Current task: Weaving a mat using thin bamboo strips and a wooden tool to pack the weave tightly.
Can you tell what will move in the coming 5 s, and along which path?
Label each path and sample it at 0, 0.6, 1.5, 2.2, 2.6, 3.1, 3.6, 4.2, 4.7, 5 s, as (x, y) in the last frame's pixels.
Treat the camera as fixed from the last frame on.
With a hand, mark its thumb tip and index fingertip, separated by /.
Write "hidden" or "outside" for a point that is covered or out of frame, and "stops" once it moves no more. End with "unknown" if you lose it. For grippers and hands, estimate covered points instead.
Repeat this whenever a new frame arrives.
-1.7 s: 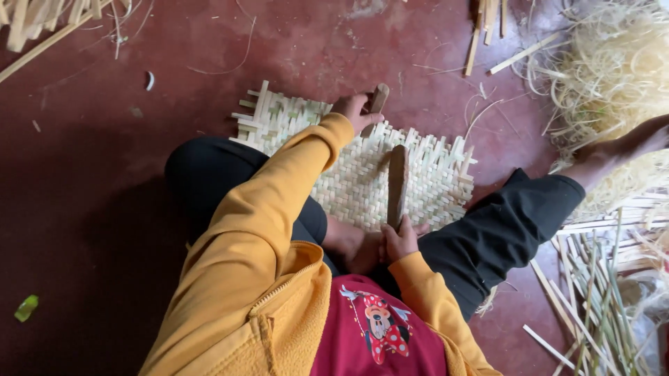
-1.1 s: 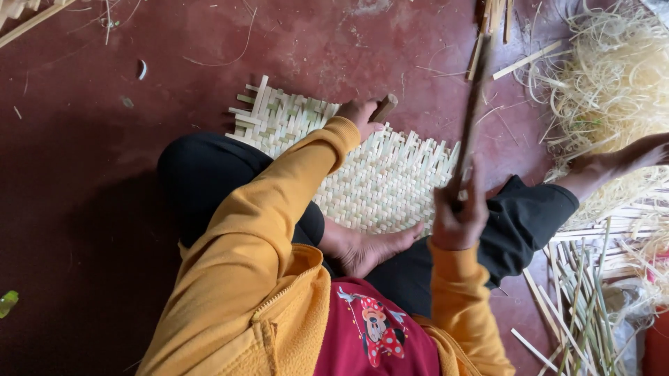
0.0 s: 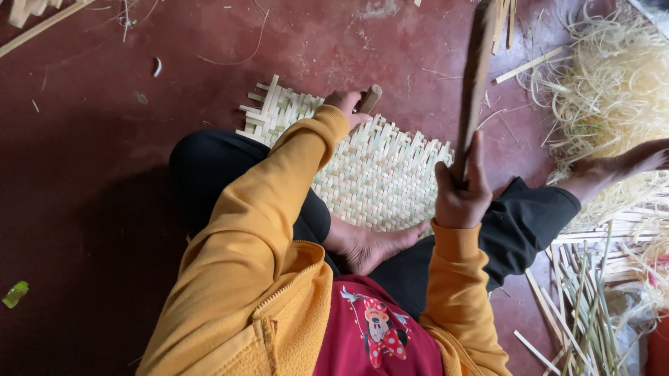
short wooden stick: (367, 104) (365, 106) (376, 101) (327, 96) (337, 95) (344, 100) (343, 100) (337, 103) (323, 93) (322, 94)
long flat wooden mallet: (473, 92) (391, 109) (466, 88) (431, 116) (401, 126) (397, 108) (423, 72) (360, 103) (453, 68) (407, 66)
left hand: (371, 122)/(360, 107) (369, 123)/(357, 113) (379, 115)/(366, 91) (346, 91)/(339, 88) (351, 104)/(344, 85) (348, 113)/(344, 93) (347, 115)/(341, 99) (343, 117)/(335, 103) (329, 105)/(322, 87) (329, 107)/(320, 92)
right hand: (443, 165)/(483, 137) (418, 159)/(413, 122) (435, 162)/(476, 123) (412, 178)/(446, 143) (384, 185)/(410, 151) (383, 174)/(409, 136) (393, 143)/(405, 125) (389, 160)/(384, 117) (416, 142)/(466, 104) (387, 135)/(401, 107)

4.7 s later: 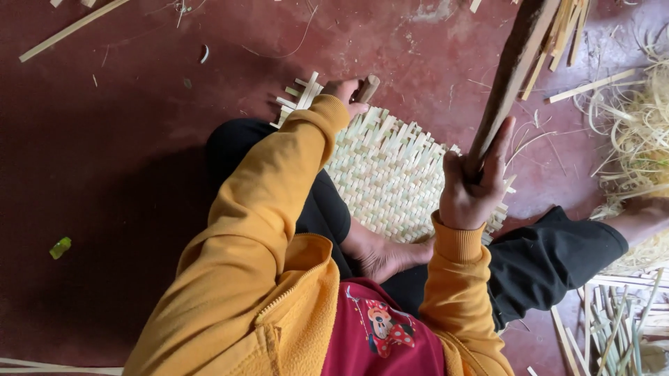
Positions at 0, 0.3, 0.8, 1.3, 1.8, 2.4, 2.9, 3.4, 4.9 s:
short wooden stick: (365, 94) (364, 96) (357, 99) (340, 92) (339, 90) (324, 80) (326, 76) (338, 73) (362, 85)
long flat wooden mallet: (507, 84) (457, 76) (387, 108) (515, 79) (427, 65) (474, 57) (405, 45) (444, 42) (485, 40)
left hand: (369, 107)/(365, 88) (368, 109)/(362, 93) (367, 108)/(362, 93) (349, 104)/(337, 88) (343, 103)/(339, 83) (324, 91)/(326, 77) (332, 93)/(328, 81) (338, 82)/(338, 75) (364, 95)/(359, 83)
right hand: (456, 155)/(516, 123) (425, 144)/(445, 117) (404, 165)/(405, 123) (465, 133)/(535, 106) (410, 138)/(441, 99) (442, 113)/(497, 70) (402, 121)/(427, 77) (440, 116)/(473, 64) (441, 104)/(498, 52)

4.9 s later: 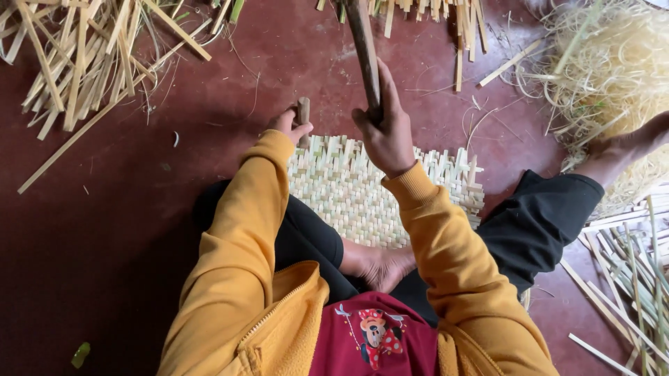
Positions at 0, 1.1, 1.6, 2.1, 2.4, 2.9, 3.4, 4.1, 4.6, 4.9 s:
short wooden stick: (303, 119) (296, 129) (303, 123) (300, 123) (307, 117) (322, 125) (320, 123) (336, 124) (332, 129) (326, 130)
long flat wooden mallet: (366, 54) (315, 115) (342, 88) (324, 115) (410, 71) (435, 67) (364, 140) (455, 195) (450, 198) (452, 201)
left hand: (307, 127)/(300, 119) (286, 115)/(292, 116) (311, 131)/(302, 120) (311, 132)/(302, 122) (313, 125)/(307, 117) (325, 137)/(321, 126) (328, 135)/(321, 123) (345, 135)/(334, 131) (340, 145)/(328, 135) (336, 145)/(325, 137)
right hand: (357, 114)/(379, 60) (365, 152)/(348, 113) (373, 142)/(374, 108) (365, 159)/(357, 127) (403, 125)/(417, 86) (418, 106)/(436, 67) (391, 188)/(390, 176) (467, 238)/(479, 231) (449, 236)/(469, 218) (449, 235)/(468, 215)

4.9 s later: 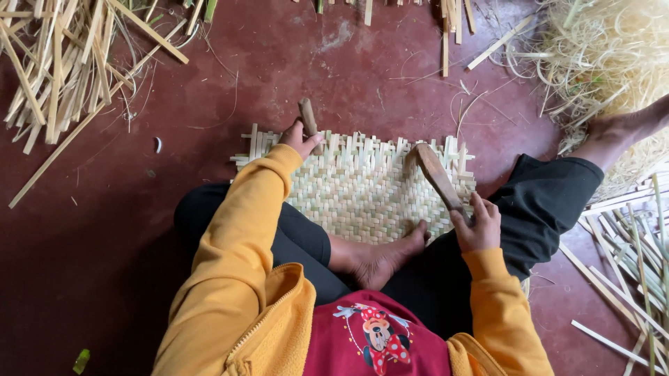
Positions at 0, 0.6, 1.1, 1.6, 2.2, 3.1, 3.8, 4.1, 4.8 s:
short wooden stick: (309, 122) (310, 118) (304, 117) (319, 122) (316, 120) (317, 124) (318, 126) (317, 133) (331, 123)
long flat wooden mallet: (441, 184) (449, 187) (449, 187) (441, 181) (449, 133) (346, 113) (413, 177) (420, 190) (406, 175)
left hand: (321, 136)/(310, 129) (319, 136)/(310, 138) (312, 131)/(307, 129) (328, 128)/(320, 119) (326, 130)/(315, 123) (328, 131)/(321, 121) (324, 120)/(315, 118) (321, 130)/(315, 125) (340, 130)/(329, 118)
right hand: (444, 217)/(463, 195) (376, 313)/(360, 309) (414, 247)/(401, 237) (443, 205)/(458, 180) (438, 176)/(456, 147) (391, 135)/(388, 114) (420, 205)/(404, 190) (393, 253)/(327, 276) (409, 205)/(430, 176)

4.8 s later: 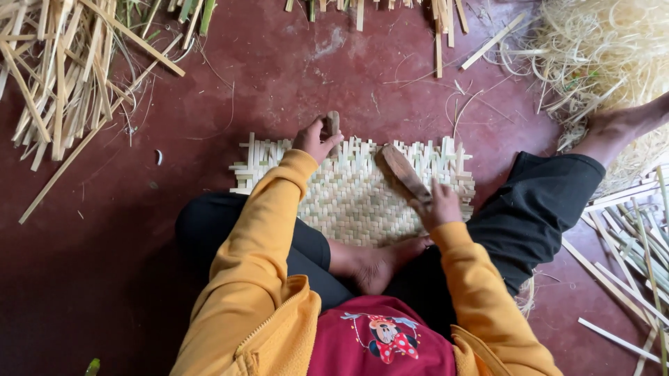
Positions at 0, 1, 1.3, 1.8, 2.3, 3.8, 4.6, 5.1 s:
short wooden stick: (333, 131) (335, 137) (343, 127) (358, 136) (356, 141) (371, 128) (391, 134) (392, 132)
long flat wooden mallet: (410, 179) (362, 120) (491, 46) (576, 48) (382, 126) (447, 71) (415, 116) (473, 85)
left hand: (342, 138)/(331, 126) (340, 143)/(336, 132) (349, 136)/(346, 130) (362, 145)/(356, 126) (364, 147)/(357, 134) (377, 135)/(370, 118) (398, 139)/(389, 126) (405, 133)/(394, 123)
right hand: (414, 208)/(434, 179) (402, 131)/(396, 118) (466, 94)/(475, 73) (531, 71)/(563, 22) (442, 138)/(418, 117) (486, 118)/(484, 90) (473, 133)/(460, 114) (488, 145)/(498, 131)

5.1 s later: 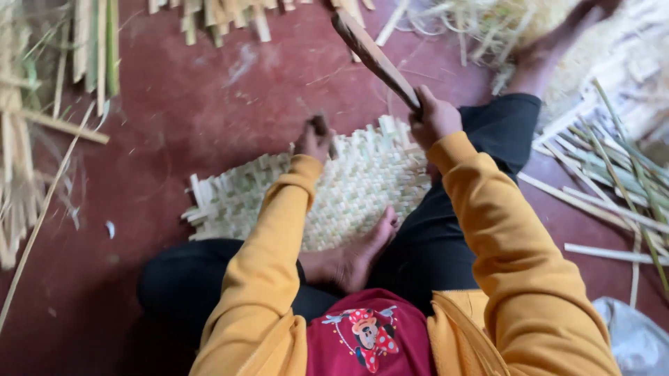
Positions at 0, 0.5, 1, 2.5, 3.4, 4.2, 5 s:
short wooden stick: (323, 133) (334, 127) (338, 129) (349, 129) (371, 118) (386, 121) (363, 131)
long flat wooden mallet: (378, 63) (441, 39) (353, 103) (435, 70) (389, 90) (544, 46) (402, 111)
left hand: (335, 129)/(322, 123) (341, 134)/(330, 116) (344, 135)/(335, 120) (358, 133)/(345, 115) (378, 128)/(368, 109) (393, 127)/(382, 108) (372, 136)/(355, 119)
right hand: (411, 114)/(415, 97) (428, 79)/(430, 58) (406, 116)/(406, 111) (453, 111)/(450, 97) (445, 110)/(448, 96) (525, 55)/(526, 41) (439, 148)/(450, 141)

